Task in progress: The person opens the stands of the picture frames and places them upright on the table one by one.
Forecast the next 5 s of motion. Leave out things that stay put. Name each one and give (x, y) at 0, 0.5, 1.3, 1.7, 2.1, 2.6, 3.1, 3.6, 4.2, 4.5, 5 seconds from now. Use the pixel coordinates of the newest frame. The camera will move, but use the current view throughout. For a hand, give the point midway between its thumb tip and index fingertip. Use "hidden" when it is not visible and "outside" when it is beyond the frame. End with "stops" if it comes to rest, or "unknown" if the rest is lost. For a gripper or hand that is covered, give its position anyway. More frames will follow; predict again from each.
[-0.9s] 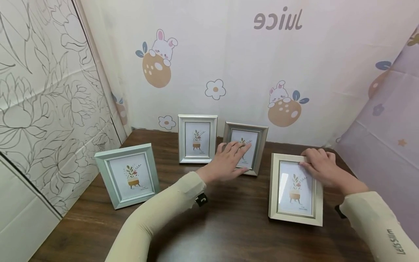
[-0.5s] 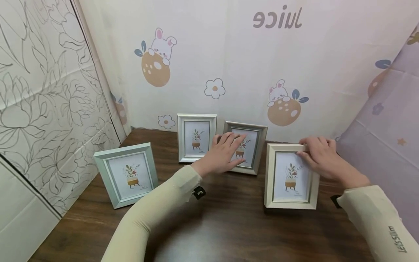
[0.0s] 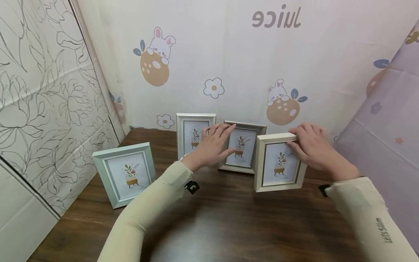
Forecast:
cream picture frame: (281, 163) (277, 165) (275, 150) (280, 141) (282, 130) (274, 133) (271, 135) (263, 137) (260, 144) stops
left hand: (242, 137) (236, 137) (231, 128) (232, 126) (232, 124) (225, 127) (231, 123) (245, 123) (248, 134) stops
right hand: (297, 139) (289, 136) (292, 139) (304, 137) (308, 136) (299, 143) (297, 146) (289, 150) (284, 158) stops

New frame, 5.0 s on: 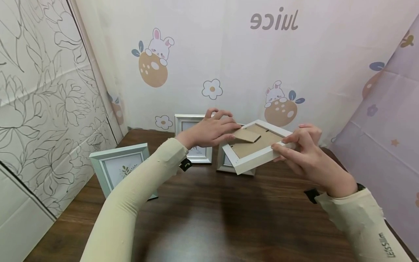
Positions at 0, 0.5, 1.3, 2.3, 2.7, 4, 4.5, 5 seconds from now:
cream picture frame: (257, 146) (255, 150) (255, 150) (275, 135) (280, 134) (288, 148) (278, 160) (271, 168)
left hand: (244, 132) (243, 129) (243, 130) (227, 122) (222, 121) (254, 141) (262, 146) (259, 154)
right hand: (284, 157) (282, 159) (282, 160) (303, 140) (316, 135) (312, 123) (298, 135) (289, 143)

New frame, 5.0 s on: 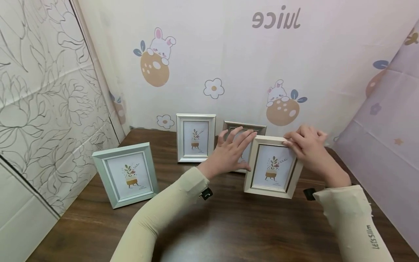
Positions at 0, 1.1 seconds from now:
cream picture frame: (273, 167) (265, 176)
left hand: (260, 153) (255, 163)
right hand: (291, 143) (283, 154)

